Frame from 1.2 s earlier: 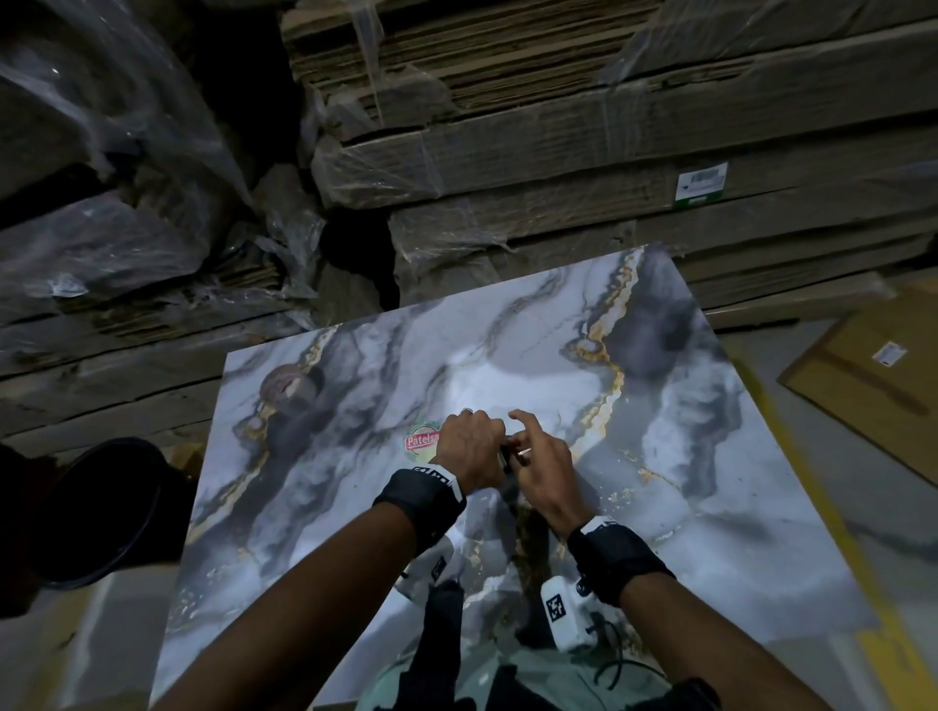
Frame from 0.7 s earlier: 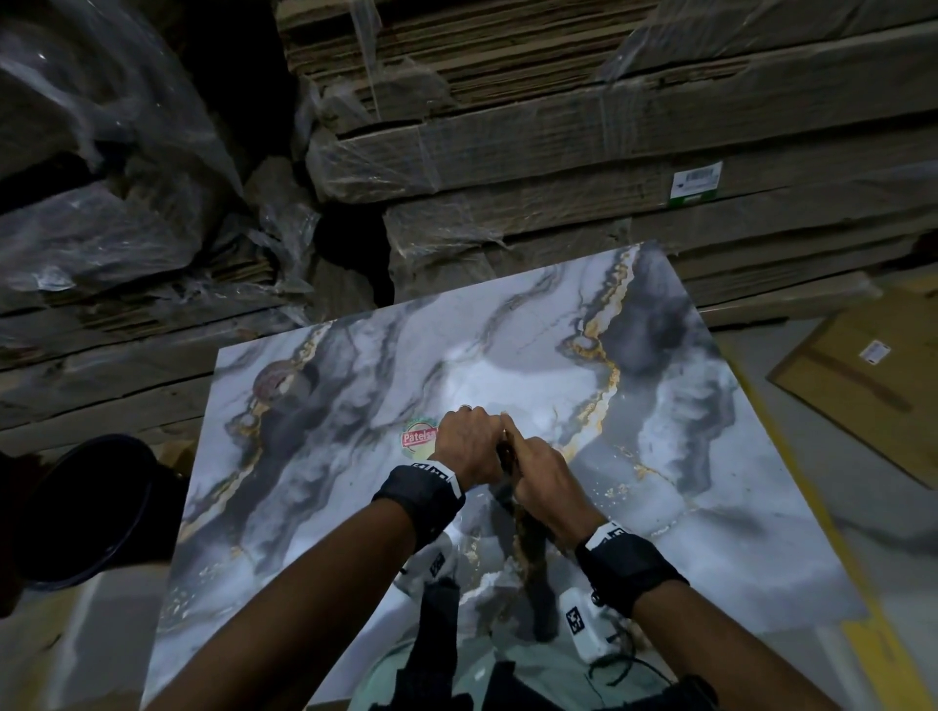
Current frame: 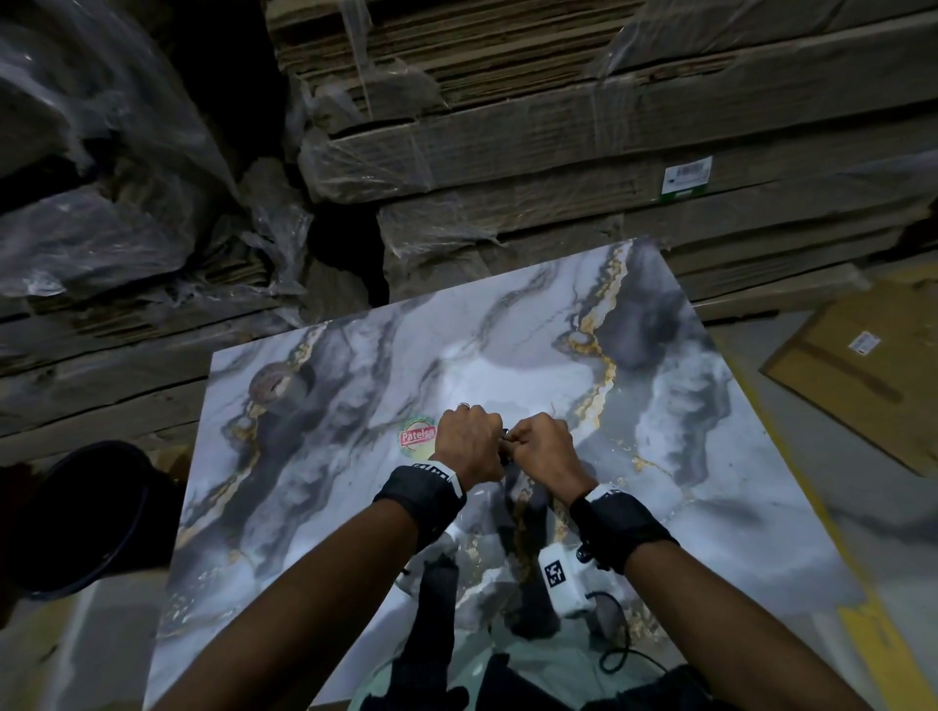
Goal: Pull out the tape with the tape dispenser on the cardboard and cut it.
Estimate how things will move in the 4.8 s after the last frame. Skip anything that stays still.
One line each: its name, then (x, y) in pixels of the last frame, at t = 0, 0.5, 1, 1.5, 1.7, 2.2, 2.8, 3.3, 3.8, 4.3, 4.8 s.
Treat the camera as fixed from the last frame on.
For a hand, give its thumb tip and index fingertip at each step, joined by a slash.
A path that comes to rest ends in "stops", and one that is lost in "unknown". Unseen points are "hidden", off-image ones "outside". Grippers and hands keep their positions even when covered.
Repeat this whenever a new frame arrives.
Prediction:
tape dispenser with clear tape roll: (498, 441) (499, 445) (501, 444) (501, 446) (500, 446) (502, 445) (505, 448) (495, 452) (504, 454) (513, 452) (516, 459)
left hand: (498, 451)/(485, 436) (498, 458)/(484, 431) (496, 451)/(485, 431) (498, 448)/(485, 431) (497, 449)/(484, 432) (506, 457)/(486, 437) (502, 465)/(488, 435) (505, 479)/(479, 449) (508, 469)/(487, 452) (518, 475)/(510, 446) (516, 471)/(520, 449)
right hand: (502, 448)/(514, 455) (510, 460)/(501, 449) (522, 457)/(513, 458) (505, 442)/(514, 462) (504, 447)/(508, 444) (512, 445)/(509, 453) (517, 450)/(508, 455) (510, 450)/(507, 457) (524, 459)/(520, 468) (537, 451)/(532, 461) (526, 451)/(533, 467)

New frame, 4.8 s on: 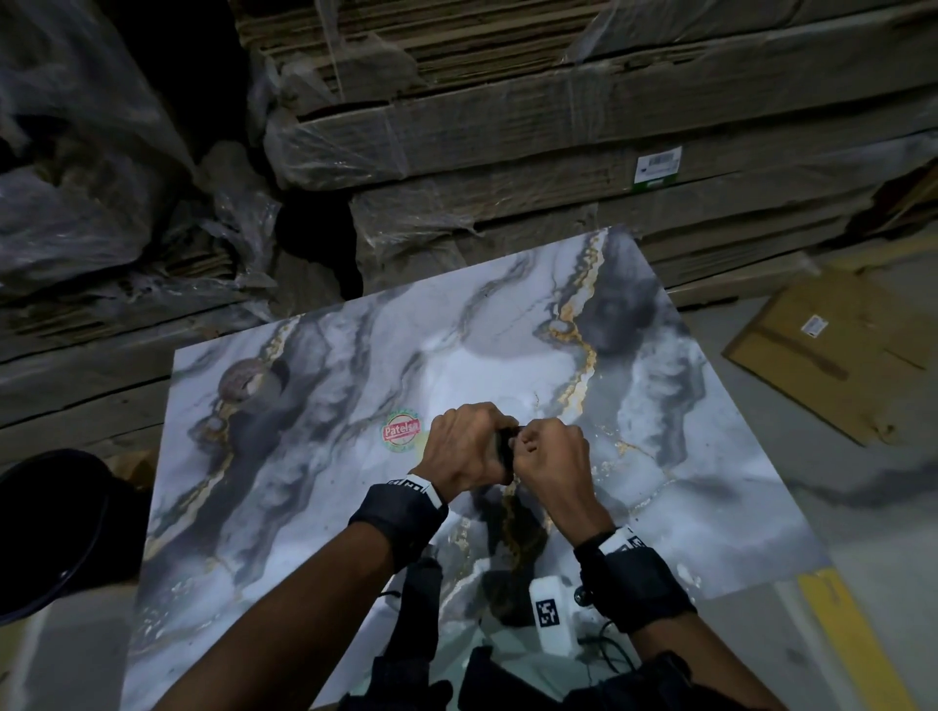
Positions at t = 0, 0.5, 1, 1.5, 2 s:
left hand: (506, 461)/(508, 439) (513, 472)/(508, 444) (499, 474)/(497, 439) (499, 455)/(495, 430) (512, 448)/(495, 419)
right hand: (515, 440)/(522, 456) (539, 446)/(531, 455) (557, 442)/(555, 451) (553, 433)/(552, 444) (570, 439)/(559, 442)

